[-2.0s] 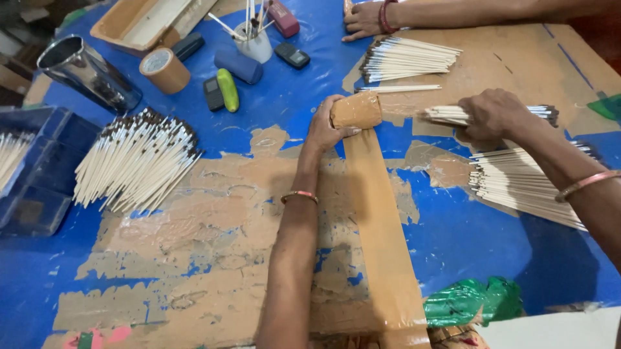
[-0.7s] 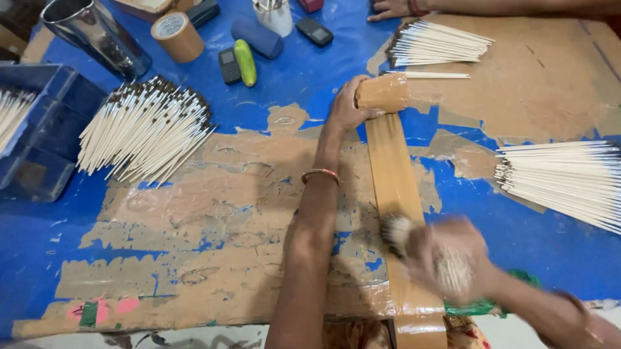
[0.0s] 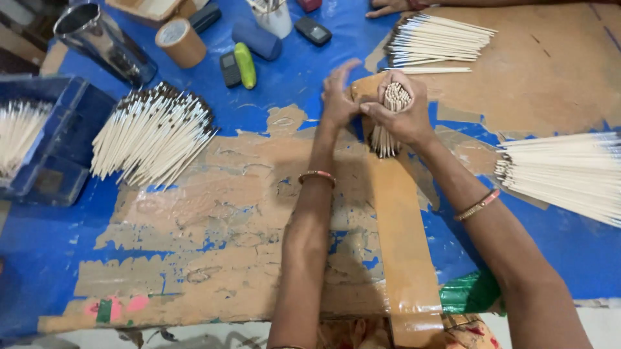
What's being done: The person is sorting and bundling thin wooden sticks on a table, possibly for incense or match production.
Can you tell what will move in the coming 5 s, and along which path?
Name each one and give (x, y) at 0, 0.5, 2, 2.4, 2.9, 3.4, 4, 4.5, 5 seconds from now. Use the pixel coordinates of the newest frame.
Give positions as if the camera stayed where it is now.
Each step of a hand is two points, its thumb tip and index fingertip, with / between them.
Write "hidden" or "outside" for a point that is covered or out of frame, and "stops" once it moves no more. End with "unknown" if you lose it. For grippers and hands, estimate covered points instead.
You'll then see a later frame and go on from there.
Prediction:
bundle of thin dark-tipped wooden sticks: (390, 121) (385, 111) (380, 110) (423, 239) (386, 221) (370, 114) (406, 315) (378, 142) (400, 173)
left hand: (377, 106)/(363, 71) (414, 75)/(400, 75) (397, 108)/(390, 97) (424, 221)/(424, 208) (418, 225)/(407, 215) (394, 94)/(382, 93) (430, 290)/(427, 296) (398, 139)/(390, 131) (425, 181)/(413, 175)
right hand: (362, 106)/(380, 98) (398, 102)/(388, 82) (380, 102)/(375, 80) (384, 100)/(378, 70) (382, 108)/(378, 73) (380, 105)/(375, 76) (380, 106)/(373, 75) (385, 106)/(378, 74) (386, 102)/(380, 72)

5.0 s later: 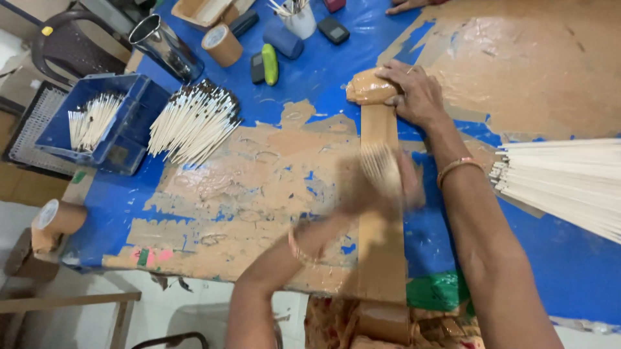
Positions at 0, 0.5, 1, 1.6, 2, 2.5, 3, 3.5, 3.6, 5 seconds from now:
bundle of thin dark-tipped wooden sticks: (385, 174) (359, 250) (380, 95) (359, 287) (382, 123) (378, 87) (355, 274) (370, 84) (380, 81) (393, 130)
left hand: (410, 185)/(400, 177) (387, 259)/(381, 249) (399, 95)/(392, 84) (390, 287)/(375, 281) (404, 123)/(394, 114) (398, 82)/(393, 74) (389, 284)/(376, 279) (396, 78)/(388, 69) (400, 81)/(392, 68) (383, 135)/(391, 100)
right hand: (389, 101)/(380, 71) (390, 101)/(379, 70) (390, 90)/(384, 68) (389, 98)/(378, 66) (396, 95)/(382, 64) (390, 90)/(382, 65) (387, 96)/(377, 64) (397, 86)/(386, 64) (397, 83)/(387, 65) (361, 93)/(375, 81)

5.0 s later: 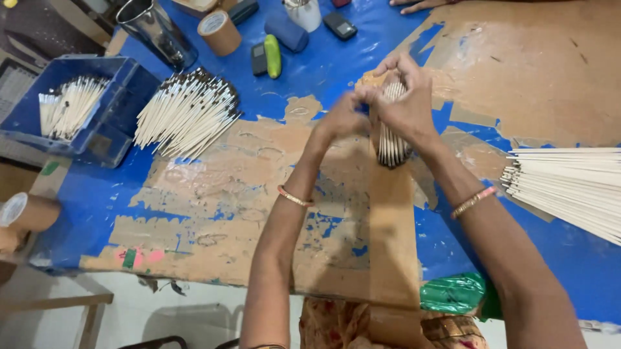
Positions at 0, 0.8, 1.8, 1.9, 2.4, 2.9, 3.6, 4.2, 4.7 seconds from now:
bundle of thin dark-tipped wooden sticks: (392, 124) (415, 264) (450, 274) (417, 210) (412, 121) (390, 186) (434, 323) (407, 90) (419, 261)
left hand: (378, 131)/(386, 97) (381, 99)/(368, 71) (389, 104)/(378, 77) (387, 107)/(377, 78) (384, 104)/(377, 79) (386, 101)/(379, 75) stops
right hand: (363, 86)/(378, 75) (387, 270)/(406, 269) (401, 285)/(422, 282) (397, 226)/(414, 223) (383, 126)/(400, 119) (377, 174)/(376, 158) (416, 346)/(415, 329) (383, 90)/(397, 75) (402, 293)/(405, 268)

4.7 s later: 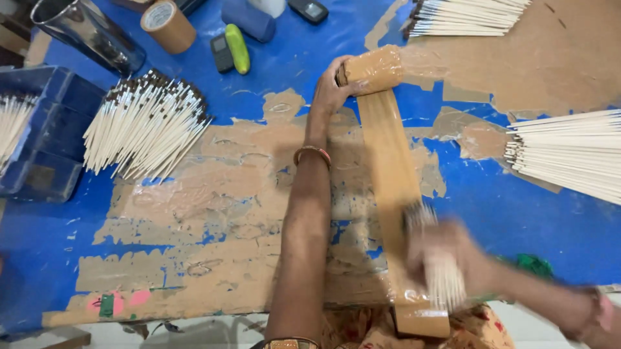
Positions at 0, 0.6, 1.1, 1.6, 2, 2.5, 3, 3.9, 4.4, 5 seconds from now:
bundle of thin dark-tipped wooden sticks: (434, 255) (357, 105) (474, 315) (388, 99) (399, 105) (379, 166) (400, 193) (391, 71) (448, 316) (369, 114)
right hand: (421, 291)/(419, 264) (332, 104)/(340, 81) (411, 308)/(425, 300) (363, 95)/(374, 76) (370, 119)/(381, 108) (363, 174)/(361, 149) (394, 182)/(374, 176) (364, 60)/(378, 53) (431, 345)/(424, 314) (342, 129)/(354, 109)

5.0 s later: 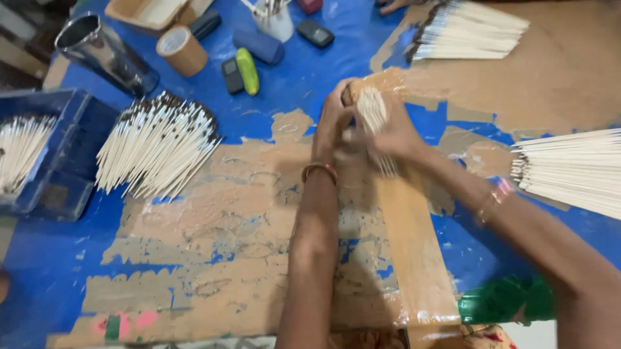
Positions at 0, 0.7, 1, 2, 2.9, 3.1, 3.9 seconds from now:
bundle of thin dark-tipped wooden sticks: (376, 131) (427, 178) (399, 81) (372, 105) (452, 226) (398, 108) (518, 89)
right hand: (351, 146)/(362, 127) (393, 176)/(401, 172) (370, 94)/(380, 86) (345, 113)/(348, 97) (418, 238)/(426, 238) (374, 113)/(385, 105) (417, 99)/(431, 63)

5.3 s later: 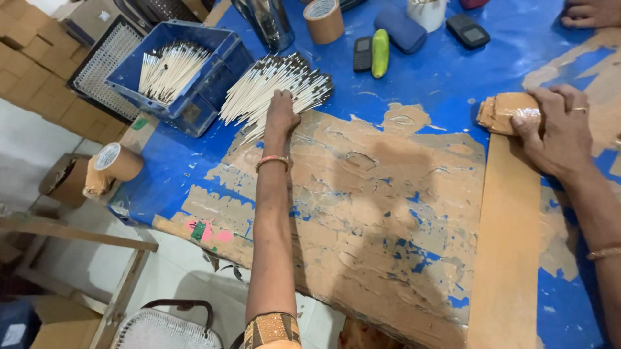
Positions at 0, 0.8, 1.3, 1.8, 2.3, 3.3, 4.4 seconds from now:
bundle of thin dark-tipped wooden sticks: (289, 105) (290, 113) (332, 122) (440, 152) (513, 158) (528, 153) (522, 198)
left hand: (296, 116)/(290, 98) (299, 118)/(292, 105) (353, 136)/(348, 128) (422, 150)/(435, 138) (504, 157)/(514, 151) (500, 122)/(502, 88) (509, 126)/(507, 93)
right hand: (519, 120)/(536, 93) (515, 119)/(533, 93) (510, 124)/(528, 98) (503, 132)/(520, 98) (506, 166)/(513, 122) (509, 114)/(560, 83) (501, 181)/(524, 172)

